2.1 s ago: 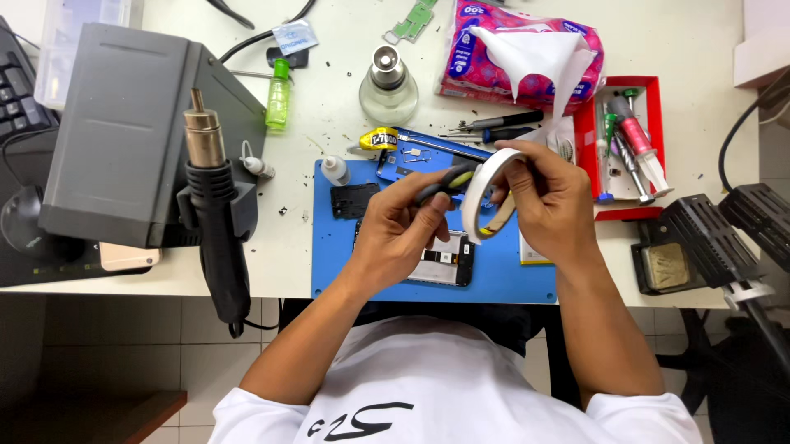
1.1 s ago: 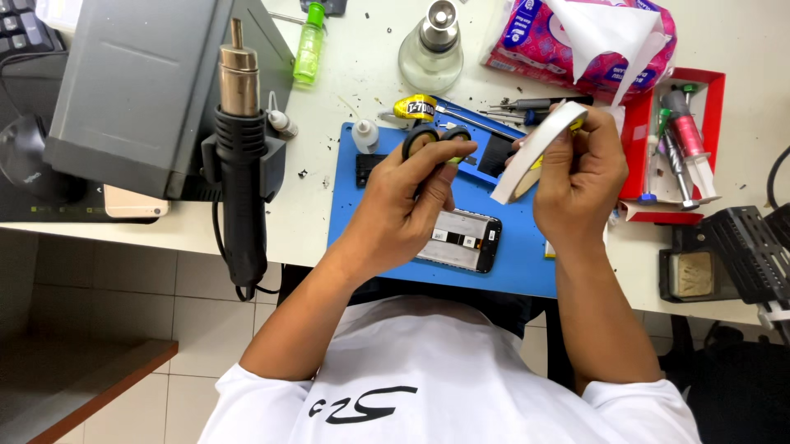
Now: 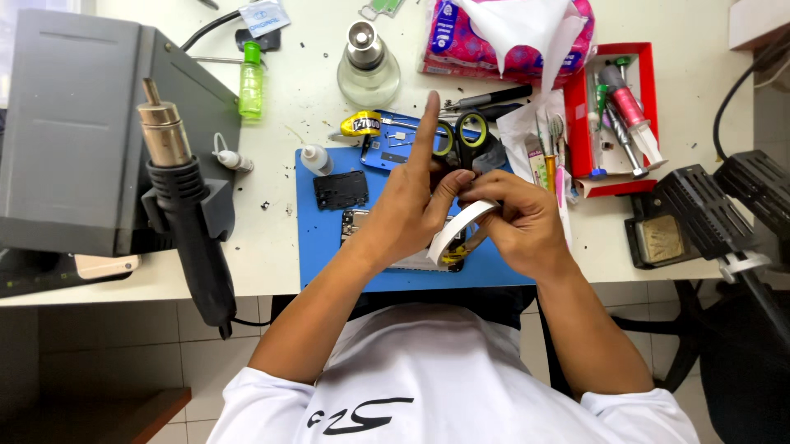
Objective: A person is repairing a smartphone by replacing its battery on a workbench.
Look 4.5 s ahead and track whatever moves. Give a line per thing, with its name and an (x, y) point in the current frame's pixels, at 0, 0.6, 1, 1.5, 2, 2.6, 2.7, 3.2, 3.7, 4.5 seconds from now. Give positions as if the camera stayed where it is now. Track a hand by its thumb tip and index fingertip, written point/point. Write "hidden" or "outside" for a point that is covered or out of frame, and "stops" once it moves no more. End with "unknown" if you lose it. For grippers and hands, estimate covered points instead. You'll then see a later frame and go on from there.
black and green scissors: (459, 148) (566, 135) (576, 141) (601, 138) (609, 139) (634, 129) (634, 125) (647, 96) (511, 151) (511, 151)
roll of white tape: (462, 234) (540, 221) (568, 232) (584, 226) (595, 223) (619, 216) (618, 214) (571, 199) (529, 223) (527, 232)
phone battery with yellow edges: (523, 224) (523, 224) (523, 224) (531, 220) (535, 225) (513, 185) (504, 178) (462, 146) (443, 144) (475, 171)
left hand: (463, 177)/(430, 95) (498, 203)/(501, 193) (519, 249)/(515, 202) (517, 248)/(541, 175) (530, 257)/(540, 191) (494, 161)/(499, 182) (478, 150)/(492, 180) (454, 157)/(463, 145) (446, 152)/(444, 143) (490, 214)/(494, 191)
right hand: (489, 218)/(465, 202) (549, 188)/(578, 174) (559, 187)/(575, 176) (582, 180)/(597, 165) (589, 175)/(600, 158) (611, 168)/(615, 149) (610, 166)/(613, 148) (590, 159)/(582, 150) (547, 203)/(520, 187) (553, 210)/(526, 200)

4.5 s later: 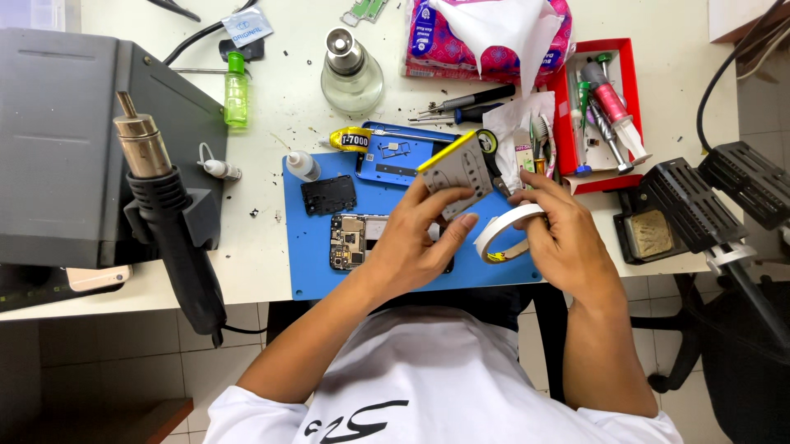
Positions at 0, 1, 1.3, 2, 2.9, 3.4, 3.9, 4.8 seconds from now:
roll of white tape: (511, 233) (491, 253) (483, 249) (526, 240) (493, 228) (485, 228) (485, 234) (488, 217)
phone battery with yellow edges: (456, 175) (425, 161) (422, 156) (433, 159) (455, 200) (448, 202) (455, 208) (436, 191)
left hand: (471, 217)/(475, 193) (437, 175)/(443, 181) (435, 175)/(442, 179) (441, 176)/(444, 162) (450, 203)/(459, 154) (454, 192)/(458, 164) (456, 177)/(463, 169) (427, 161)/(441, 161)
right hand: (535, 211)/(509, 201) (467, 206)/(468, 189) (462, 195)/(463, 190) (520, 193)/(524, 194) (488, 181)/(483, 185) (479, 178)/(476, 181) (479, 182)/(474, 183) (446, 161)/(449, 153)

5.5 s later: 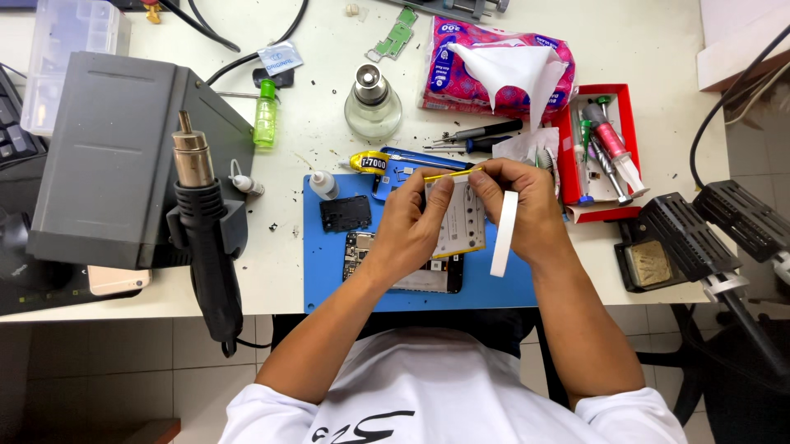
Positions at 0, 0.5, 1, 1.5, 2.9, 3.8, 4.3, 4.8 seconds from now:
roll of white tape: (504, 233) (511, 229) (528, 232) (546, 200) (497, 211) (493, 213) (487, 214) (485, 216)
phone battery with yellow edges: (453, 215) (444, 202) (447, 205) (456, 206) (445, 200) (440, 204) stops
left hand: (446, 181)/(463, 181) (426, 176)/(441, 174) (436, 191)/(435, 164) (449, 199)/(469, 183) (461, 208)/(459, 208) (427, 201)/(428, 146) (430, 204)/(436, 156) (444, 192)/(438, 161)
right hand: (465, 173)/(460, 183) (474, 169)/(466, 173) (478, 194)/(473, 156) (532, 130)/(519, 129) (499, 212)/(490, 199) (484, 197)/(472, 206) (469, 190)/(461, 201) (466, 191)/(459, 202)

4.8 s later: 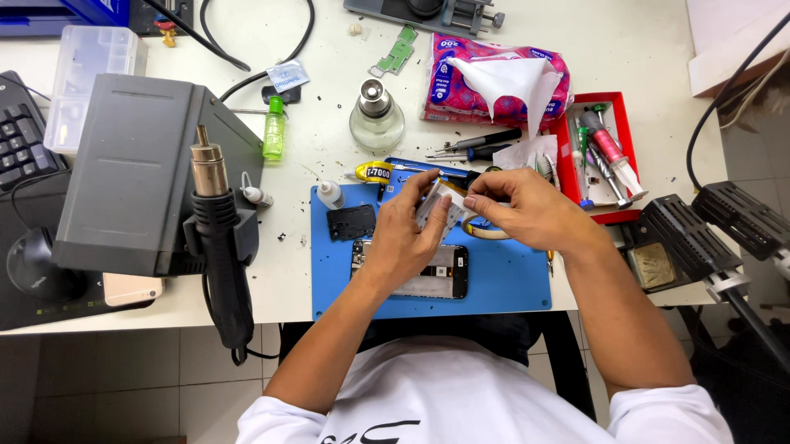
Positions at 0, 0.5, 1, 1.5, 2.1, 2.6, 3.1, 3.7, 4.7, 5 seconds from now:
phone battery with yellow edges: (442, 210) (444, 212) (442, 211) (440, 214) (433, 215) (431, 222) (430, 225) (438, 238) (444, 232) (438, 230)
left hand: (446, 198)/(441, 169) (449, 197)/(437, 196) (443, 192)/(439, 202) (439, 194)/(432, 204) (441, 195)/(420, 201) (460, 200)/(454, 197) (455, 204)/(452, 202) (461, 212)/(458, 214) (463, 218)/(459, 216) (459, 211)/(456, 211)
right hand: (468, 198)/(461, 209) (468, 202)/(461, 211) (467, 207)/(464, 208) (471, 209)/(472, 200) (460, 202)/(457, 200) (457, 205)/(458, 200) (462, 207)/(458, 199) (475, 216)/(474, 203) (471, 216)/(473, 212) (465, 210)/(467, 213)

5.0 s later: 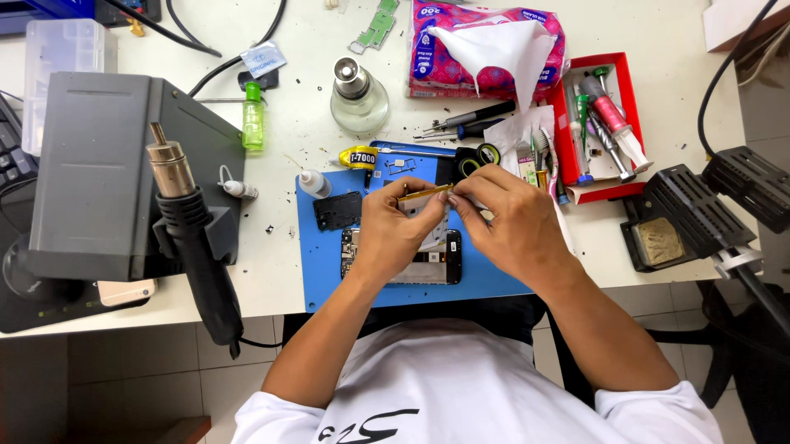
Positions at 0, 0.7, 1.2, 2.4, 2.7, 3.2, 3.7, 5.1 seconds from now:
black and green scissors: (478, 160) (478, 160) (478, 160) (475, 162) (475, 165) (505, 152) (484, 159) (484, 159)
roll of white tape: (484, 213) (504, 212) (523, 237) (501, 245) stops
phone battery with yellow edges: (425, 217) (406, 207) (408, 219) (420, 209) (417, 211) (415, 209) (473, 222) (433, 189)
left hand: (446, 197)/(444, 196) (424, 177)/(414, 177) (436, 188)/(419, 170) (423, 176)/(430, 149) (414, 179)/(423, 149) (414, 179)/(421, 151) (483, 195)/(489, 165) (394, 150)/(423, 125)
right hand: (454, 195)/(455, 198) (496, 197)/(495, 198) (507, 206)/(502, 201) (477, 183)/(484, 154) (479, 192)/(487, 162) (501, 179)/(519, 149) (549, 195)/(543, 185) (545, 182)/(556, 180)

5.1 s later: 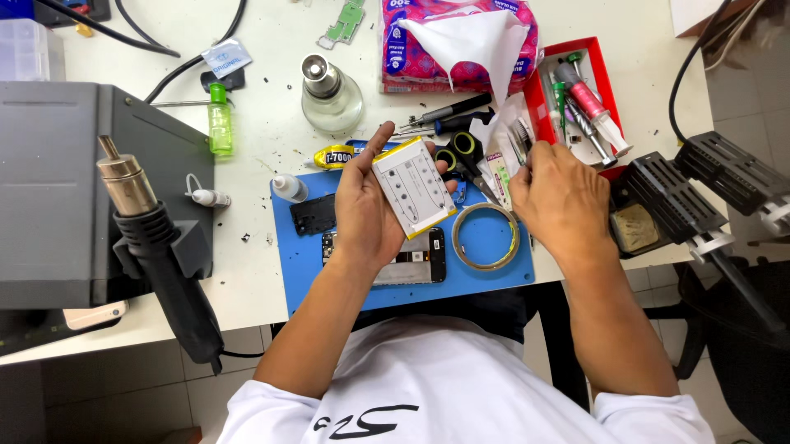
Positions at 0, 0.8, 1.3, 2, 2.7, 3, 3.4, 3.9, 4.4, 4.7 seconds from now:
phone battery with yellow edges: (413, 187) (365, 162) (347, 136) (346, 138) (344, 141) (352, 150) stops
metal tweezers: (516, 148) (474, 211) (429, 199) (415, 197) (442, 170) (455, 155) (462, 160) (426, 212) stops
left hand: (371, 150)/(399, 122) (292, 132)/(366, 113) (267, 106)/(347, 71) (270, 112)/(349, 75) (277, 107)/(347, 79) (348, 119)/(372, 100) (328, 119)/(373, 94) (284, 119)/(354, 97) stops
right hand: (526, 175)/(536, 171) (450, 214)/(441, 180) (397, 200)/(393, 177) (391, 198)/(386, 186) (423, 164)/(419, 153) (439, 145)/(436, 133) (446, 155)/(446, 139) (390, 206)/(395, 192) (391, 211)/(395, 200) (387, 211)/(391, 200)

